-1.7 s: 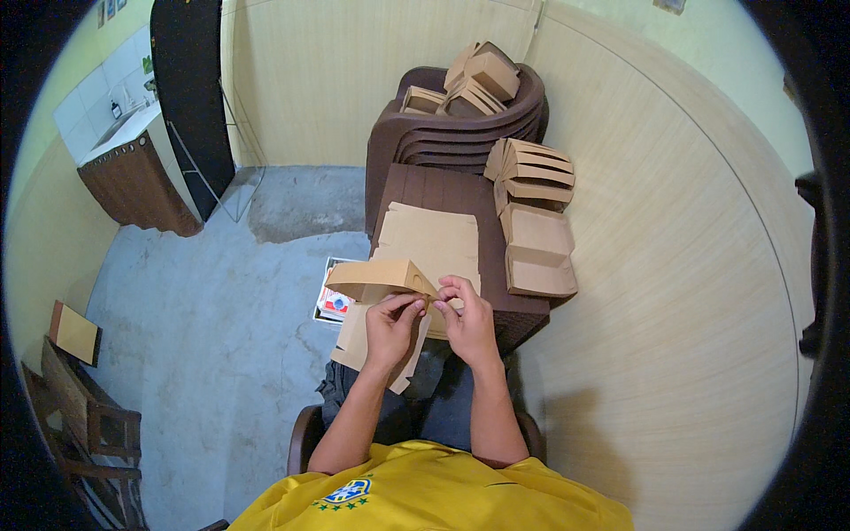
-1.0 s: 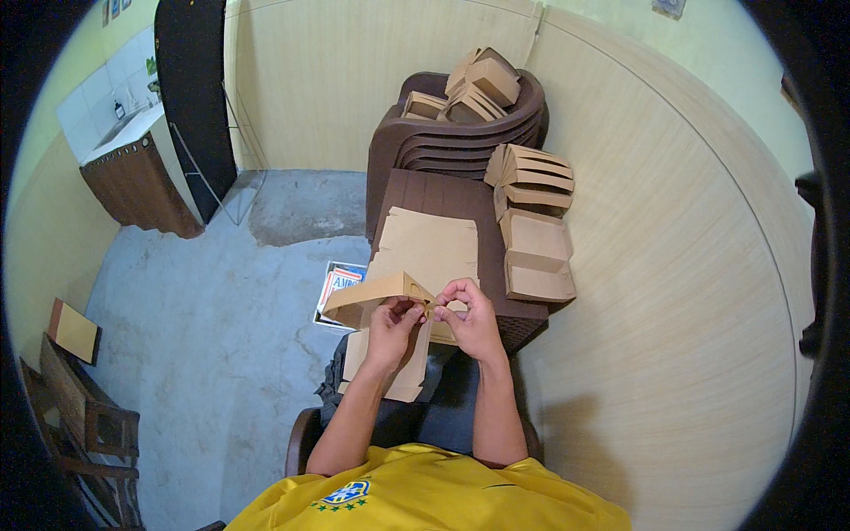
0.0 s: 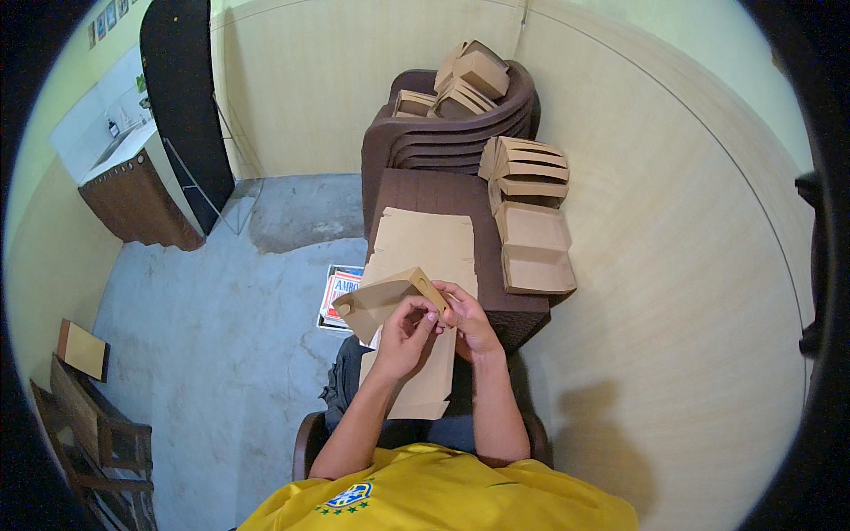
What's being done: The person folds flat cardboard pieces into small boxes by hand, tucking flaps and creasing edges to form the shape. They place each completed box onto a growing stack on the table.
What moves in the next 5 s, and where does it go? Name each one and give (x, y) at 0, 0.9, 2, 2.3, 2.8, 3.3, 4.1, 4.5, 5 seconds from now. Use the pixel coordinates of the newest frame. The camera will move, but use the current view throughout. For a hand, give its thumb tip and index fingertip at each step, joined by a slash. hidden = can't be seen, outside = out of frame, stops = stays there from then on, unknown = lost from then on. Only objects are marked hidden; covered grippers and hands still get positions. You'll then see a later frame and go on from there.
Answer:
brown cardboard clamshell box blank: (396, 327) (375, 323) (385, 269) (387, 271) (401, 271) (412, 273) (404, 295) (403, 273) (400, 273)
left hand: (436, 316)/(434, 310) (441, 323)/(428, 304) (420, 287)/(417, 277) (427, 301)/(423, 289) (438, 319)/(442, 302) (443, 320)/(443, 310) (440, 307)/(434, 303) (427, 294)/(428, 290) (429, 296)/(430, 291)
right hand: (444, 314)/(429, 286) (467, 291)/(446, 286) (461, 299)/(462, 286) (448, 290)/(457, 282) (452, 278)/(457, 272) (447, 291)/(455, 283) (444, 306)/(443, 297) stops

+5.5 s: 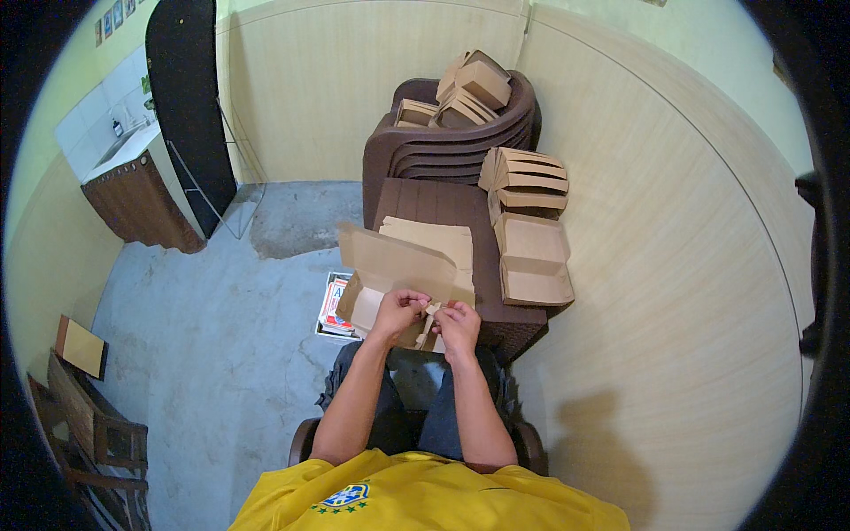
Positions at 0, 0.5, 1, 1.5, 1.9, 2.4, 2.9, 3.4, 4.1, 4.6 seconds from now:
brown cardboard clamshell box blank: (396, 283) (397, 283) (398, 287) (405, 290) (391, 300) (391, 283) (385, 287) (382, 288) (377, 301) (378, 305)
left hand: (425, 302)/(427, 297) (427, 308)/(428, 304) (425, 310)/(427, 306) (446, 326)/(439, 315) (430, 254)/(420, 245) (418, 268)/(412, 249) (422, 282)/(420, 264) (421, 284)/(419, 268) (427, 292)/(431, 277) (425, 293)/(418, 274)
right hand: (435, 311)/(442, 304) (433, 307)/(437, 305) (434, 299)/(442, 294) (449, 282)/(458, 272) (448, 289)/(450, 279) (439, 282)/(442, 277) (437, 285)/(441, 281) (436, 283)/(438, 280) (444, 287)/(446, 283) (439, 293)/(442, 289)

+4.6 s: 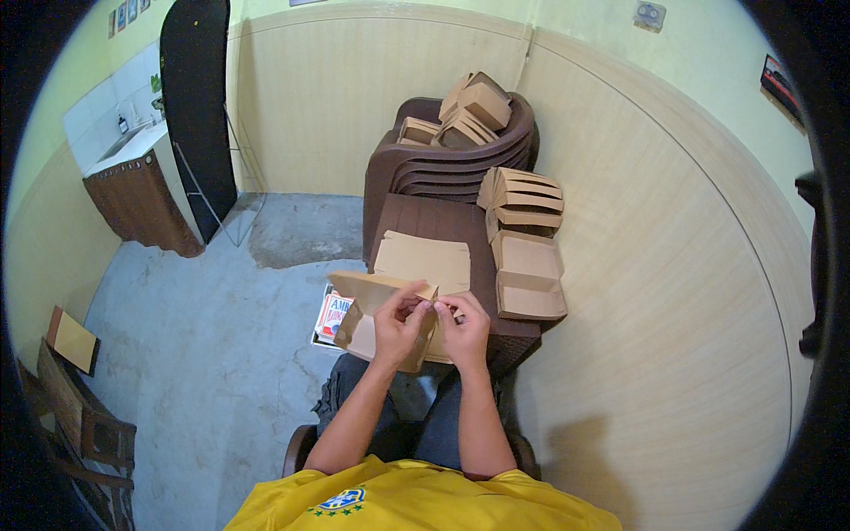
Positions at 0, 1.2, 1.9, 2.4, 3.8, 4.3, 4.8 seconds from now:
brown cardboard clamshell box blank: (380, 313) (416, 299) (400, 296) (391, 300) (377, 310) (380, 301) (387, 294)
left hand: (425, 304)/(419, 285) (417, 342)/(424, 329) (446, 315)/(446, 306) (437, 324)/(436, 314) (428, 326)/(424, 316) (420, 313)/(415, 306) (414, 318)/(410, 306)
right hand: (439, 304)/(441, 300) (474, 298)/(481, 292) (460, 312)/(459, 305) (452, 315)/(454, 309) (442, 317)/(446, 309) (444, 313)/(448, 305) (445, 306)/(451, 299)

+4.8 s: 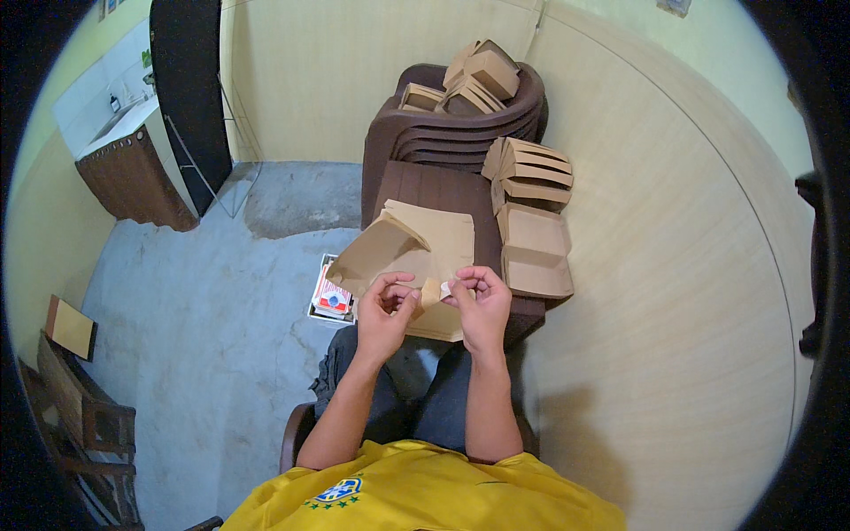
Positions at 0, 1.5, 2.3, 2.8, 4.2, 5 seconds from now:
brown cardboard clamshell box blank: (388, 268) (399, 263) (399, 260) (400, 264) (368, 281) (360, 301)
left hand: (417, 294)/(412, 281) (427, 313)/(423, 306) (438, 314)/(435, 304) (421, 302)/(415, 282) (434, 306)/(427, 291) (431, 303)/(424, 295)
right hand: (450, 281)/(456, 274) (448, 287)/(450, 281) (448, 292)/(447, 285) (448, 290)/(452, 282) (443, 292)/(443, 283) (440, 301)/(440, 290)

